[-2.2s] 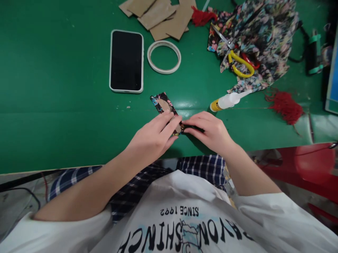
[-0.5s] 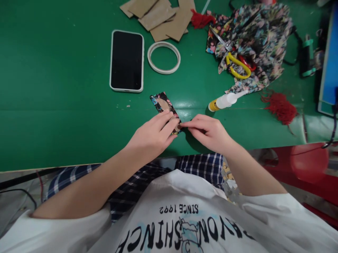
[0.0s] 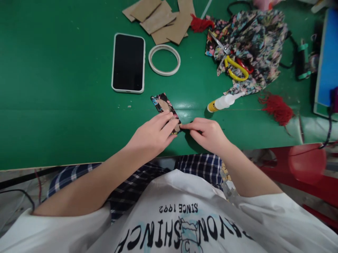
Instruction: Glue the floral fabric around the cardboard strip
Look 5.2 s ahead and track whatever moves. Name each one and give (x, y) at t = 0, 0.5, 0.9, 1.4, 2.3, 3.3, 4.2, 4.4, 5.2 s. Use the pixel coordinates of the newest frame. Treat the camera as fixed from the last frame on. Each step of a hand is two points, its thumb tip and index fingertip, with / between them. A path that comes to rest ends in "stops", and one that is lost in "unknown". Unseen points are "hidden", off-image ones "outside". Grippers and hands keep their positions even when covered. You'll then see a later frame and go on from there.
left hand: (176, 134)/(180, 121) (176, 134)/(179, 122) (176, 133)/(179, 121) (175, 134)/(178, 121) (165, 127)/(176, 119) (163, 127)/(176, 118) (176, 133)/(180, 119) (174, 134)/(179, 120) (173, 128)/(177, 118)
right hand: (192, 128)/(180, 127) (189, 132)/(184, 130) (187, 129)/(186, 133) (190, 135)/(179, 127) (185, 140)/(174, 135) (182, 139)/(173, 137) (186, 131)/(181, 124) (185, 129)/(181, 125) (174, 135)/(175, 134)

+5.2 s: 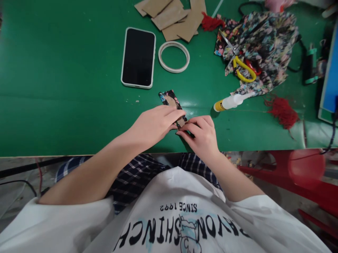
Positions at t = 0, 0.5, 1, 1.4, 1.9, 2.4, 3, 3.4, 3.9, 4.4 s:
cardboard strip wrapped in floral fabric: (174, 110) (174, 110) (174, 110) (174, 111) (174, 110) (175, 111) (173, 111) (174, 111) (178, 113) (201, 131)
left hand: (179, 124)/(183, 115) (178, 123)/(184, 115) (179, 127)/(184, 116) (182, 127)/(184, 113) (178, 125)/(184, 114) (181, 130)/(185, 115) (183, 127)/(186, 114) (177, 113)/(184, 102) (175, 114)/(181, 112) (197, 135)/(208, 122)
right hand: (179, 132)/(181, 131) (189, 137)/(182, 130) (187, 141)/(180, 131) (194, 136)/(185, 126) (188, 140)/(180, 133) (203, 132)/(190, 125) (194, 132)/(185, 125) (177, 134)/(185, 116) (195, 127)/(195, 114) (218, 136)/(220, 130)

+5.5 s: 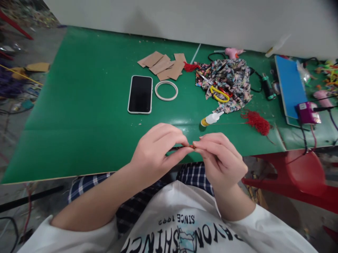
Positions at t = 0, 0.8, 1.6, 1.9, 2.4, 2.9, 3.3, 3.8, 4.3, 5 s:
cardboard strip wrapped in floral fabric: (186, 147) (186, 143) (190, 146) (190, 145) (190, 128) (190, 122) (188, 125) (181, 122) (184, 108) (182, 107)
left hand: (192, 148)/(188, 146) (182, 140)/(188, 141) (190, 147)/(194, 145) (189, 152)/(199, 146) (184, 145)/(185, 109) (182, 147)/(174, 113) (184, 146)/(182, 118) (179, 134)/(170, 115) (182, 115)/(178, 103) (178, 108)/(173, 99)
right hand: (195, 150)/(194, 145) (197, 144)/(196, 140) (195, 148)/(195, 145) (199, 152)/(200, 149) (193, 154)/(193, 152) (191, 145)/(194, 158) (190, 142)/(191, 155) (200, 140)/(196, 142) (228, 123)/(222, 123) (219, 121)/(217, 124)

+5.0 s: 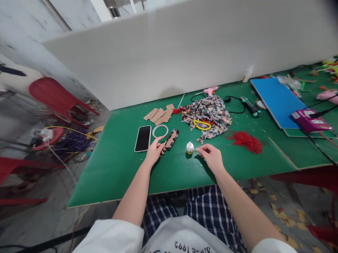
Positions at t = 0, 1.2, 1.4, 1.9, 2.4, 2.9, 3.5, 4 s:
cardboard strip wrapped in floral fabric: (170, 141) (173, 147) (172, 158) (176, 156) (183, 148) stops
white glue bottle with yellow label: (190, 148) (190, 148) (189, 151) (198, 143) (198, 129) (191, 131) (190, 133) (189, 134)
left hand: (166, 143)/(164, 137) (164, 147)/(167, 142) (162, 158)/(166, 154) (176, 160)/(173, 148) (186, 152)/(185, 139) (185, 152)/(183, 143) stops
right hand: (197, 148)/(198, 150) (189, 156)/(191, 139) (188, 155)/(189, 147) (196, 146)/(195, 142) (192, 124)/(197, 126) (183, 129)/(189, 132) (182, 131)/(192, 135) (181, 133)/(191, 137)

